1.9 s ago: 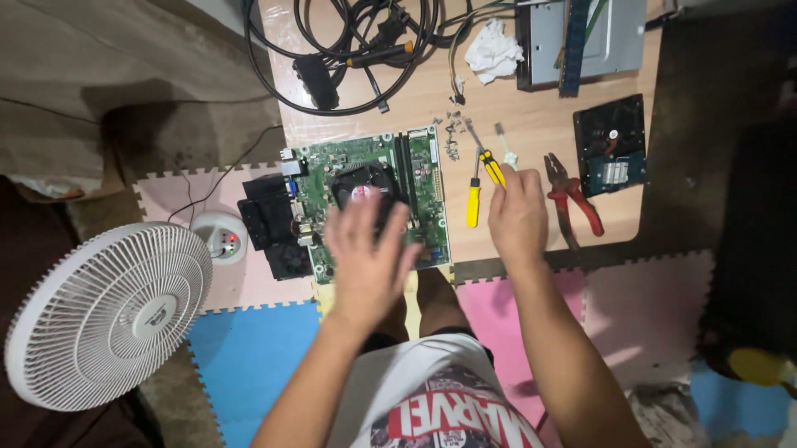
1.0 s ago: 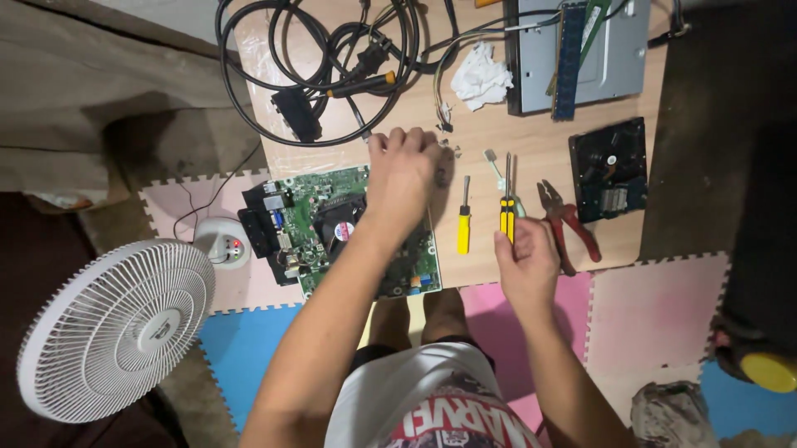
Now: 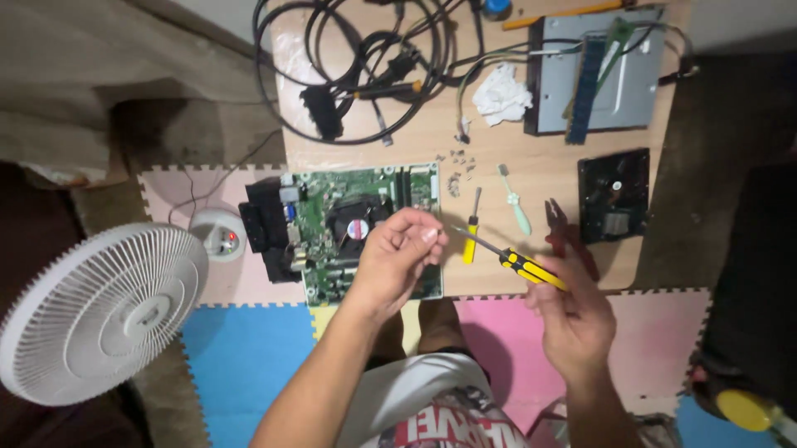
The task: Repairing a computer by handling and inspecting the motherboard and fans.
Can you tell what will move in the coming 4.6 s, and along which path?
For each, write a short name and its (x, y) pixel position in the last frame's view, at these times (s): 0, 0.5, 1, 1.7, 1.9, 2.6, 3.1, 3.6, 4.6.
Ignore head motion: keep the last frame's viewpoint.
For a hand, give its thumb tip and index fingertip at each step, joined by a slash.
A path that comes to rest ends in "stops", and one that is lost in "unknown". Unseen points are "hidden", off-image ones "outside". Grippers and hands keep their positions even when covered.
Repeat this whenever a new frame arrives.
yellow and black striped screwdriver: (511, 259) (467, 276) (443, 252) (440, 249) (438, 251) (451, 243) (418, 206) (520, 189) hidden
black and orange precision screwdriver: (370, 92) (370, 92) (370, 92) (370, 92) (370, 92) (370, 92) (370, 92) (370, 92) (398, 105)
small silver screw: (442, 229) (393, 264) (373, 253) (367, 249) (366, 250) (371, 241) (362, 207) (360, 215) (356, 231)
left hand: (432, 232)/(435, 228) (383, 263)/(390, 260) (361, 254)/(368, 250) (354, 246)/(361, 243) (354, 246)/(361, 243) (361, 240)/(365, 237) (355, 214)/(355, 193) (344, 223)/(344, 220) (350, 233)/(343, 224)
right hand: (539, 283)/(541, 260) (495, 298)/(495, 276) (462, 274)/(444, 259) (464, 263)/(451, 246) (462, 263)/(451, 245) (475, 256)/(462, 240) (434, 214)/(425, 195) (513, 216)/(530, 210) (404, 121)/(410, 108)

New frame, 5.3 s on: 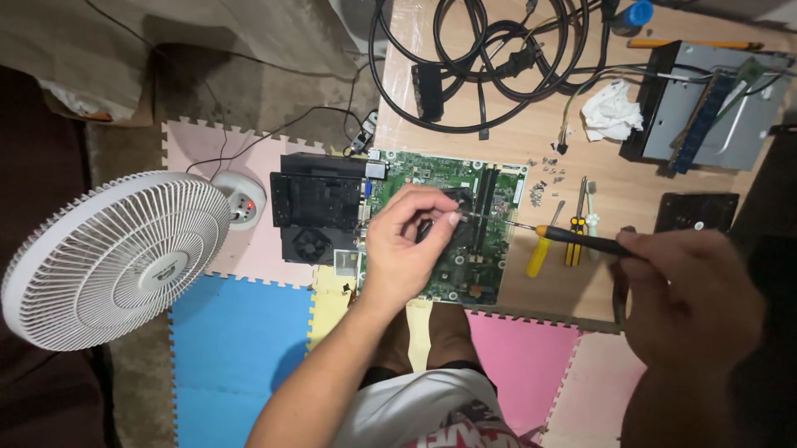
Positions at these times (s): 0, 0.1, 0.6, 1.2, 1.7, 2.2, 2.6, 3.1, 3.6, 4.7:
black and orange precision screwdriver: (563, 235) (563, 236) (562, 232) (536, 195) (614, 193) (560, 150) (541, 141) (522, 173) (515, 171) (508, 170)
small silver screw: (462, 214) (461, 215) (466, 212) hidden hidden (511, 147) (495, 145) (482, 182) (477, 180) (471, 191)
left hand: (454, 219)/(452, 207) (451, 219)/(451, 208) (457, 216)/(458, 205) (478, 196)/(480, 186) (463, 166)/(465, 158) (505, 154)/(504, 121) (482, 162)/(475, 119) (448, 232)/(462, 174) (445, 224)/(462, 172) (441, 221)/(460, 170)
right hand: (630, 249)/(637, 236) (625, 249)/(633, 241) (609, 248)/(616, 232) (555, 221)/(560, 204) (633, 207)/(642, 202) (522, 141)/(521, 141) (502, 148)/(506, 148) (489, 183)/(489, 184) (484, 182)/(486, 178) (478, 191)/(480, 193)

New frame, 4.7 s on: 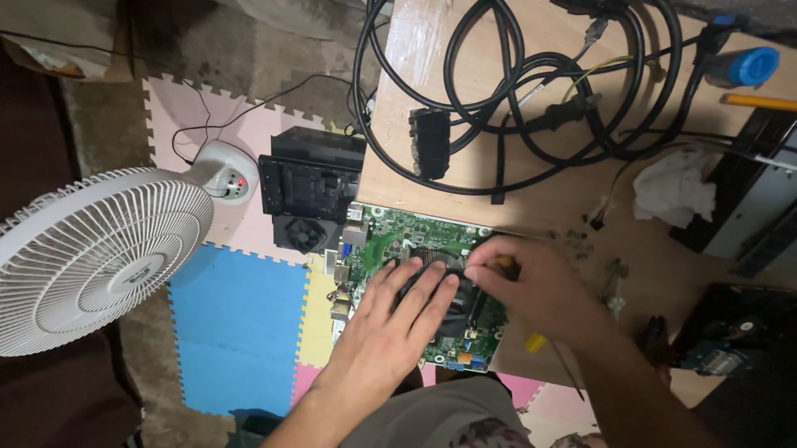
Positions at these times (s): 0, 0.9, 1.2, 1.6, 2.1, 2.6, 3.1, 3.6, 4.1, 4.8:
black and orange precision screwdriver: (509, 268) (552, 316) (582, 338) (533, 357) (474, 368) (465, 404) (449, 402) hidden hidden hidden
black CPU cooler fan: (436, 299) (433, 297) (434, 311) (433, 312) (432, 310) (437, 319) (435, 316) (440, 316) (442, 310) (445, 312)
left hand: (420, 328)/(448, 276) (434, 345)/(451, 278) (462, 364)/(457, 279) (460, 364)/(461, 287) (455, 361)/(460, 291) (455, 361)/(458, 292) (454, 359)/(456, 295) (456, 360)/(458, 295) (457, 355)/(459, 288) (463, 355)/(464, 284)
right hand: (473, 276)/(475, 275) (530, 261)/(521, 252) (619, 347)/(647, 312) (546, 360)/(554, 357) (478, 381)/(474, 371) (472, 407)/(482, 412) (455, 412)/(475, 414) (471, 409)/(473, 390) (475, 404)/(475, 372) (492, 408)/(482, 382)

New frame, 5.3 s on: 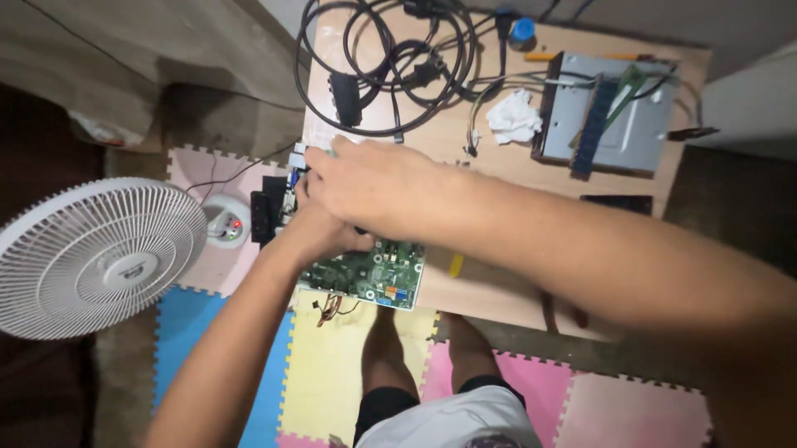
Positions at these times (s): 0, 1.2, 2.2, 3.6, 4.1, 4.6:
black and orange precision screwdriver: hidden hidden (495, 230) (422, 220) (396, 214) (405, 213)
black CPU cooler fan: hidden (359, 228) (357, 208) (374, 211) (376, 214) (371, 204)
left hand: (373, 247)/(373, 194) (371, 244)/(370, 199) (384, 225)/(325, 181) (401, 215)/(387, 191) (401, 217)/(388, 194) (393, 212)/(378, 189)
right hand: (354, 210)/(321, 185) (360, 214)/(341, 196) (524, 250)/(534, 227) (432, 247)/(436, 231) (409, 243)/(399, 223) (414, 244)/(402, 224)

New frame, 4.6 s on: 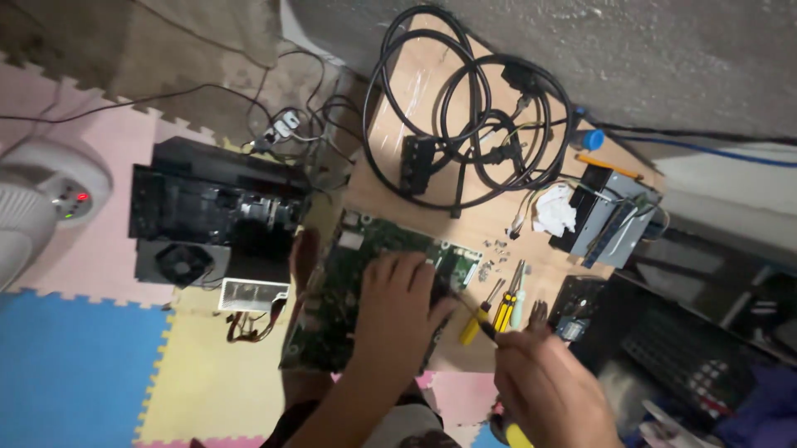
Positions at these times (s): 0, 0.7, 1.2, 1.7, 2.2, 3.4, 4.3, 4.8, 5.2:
black and orange precision screwdriver: (488, 327) (480, 330) (470, 315) (485, 320) (483, 323) hidden hidden hidden (459, 292)
black CPU cooler fan: (417, 286) (400, 272) (401, 271) (406, 268) (405, 269) (403, 273) (406, 289) (432, 302) (426, 309)
left hand: (451, 305)/(430, 269) (437, 294)/(418, 252) (427, 289)/(418, 256) (434, 288)/(424, 256) (436, 288)/(424, 254) (431, 291)/(431, 265) (446, 305)/(434, 262) (434, 342)/(396, 296) (396, 345)/(392, 304)
right hand: (501, 369)/(498, 352) (492, 365)/(490, 350) (484, 341)/(484, 322) (493, 350)/(506, 333) (483, 347)/(508, 334) (492, 351)/(472, 304) (526, 348)/(515, 310) (436, 342)/(472, 281) (431, 342)/(458, 282)

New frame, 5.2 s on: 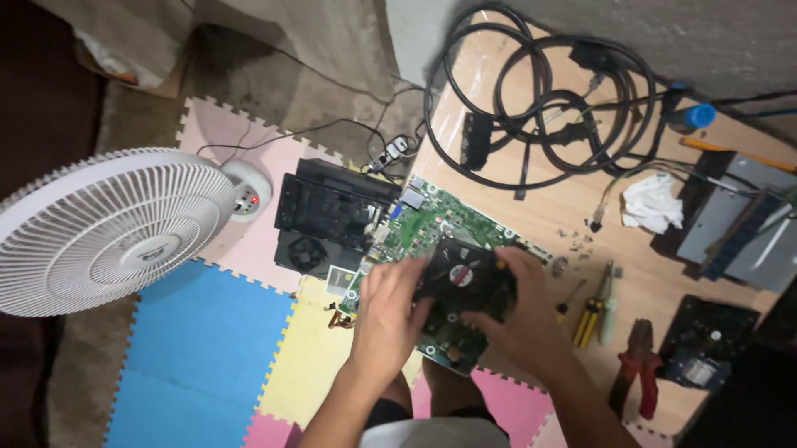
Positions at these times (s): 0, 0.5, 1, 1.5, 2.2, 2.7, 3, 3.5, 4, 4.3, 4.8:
black and orange precision screwdriver: (502, 266) (501, 269) (501, 272) (500, 275) (497, 287) (508, 313) (558, 348) (597, 367) (648, 391) (685, 410) (546, 410)
left hand: (426, 303)/(423, 255) (416, 303)/(417, 261) (417, 297)/(418, 259) (419, 308)/(415, 273) (414, 299)/(415, 285) (421, 306)/(416, 293) (476, 336)/(485, 315) (586, 268)/(594, 253) (596, 263)/(598, 253) (586, 306)/(587, 293) (457, 352)/(464, 344)
right hand: (469, 317)/(500, 253) (468, 320)/(492, 257) (469, 318)/(491, 251) (465, 325)/(497, 255) (460, 321)/(493, 253) (465, 319)/(516, 277) (535, 348)/(554, 331) outside unknown

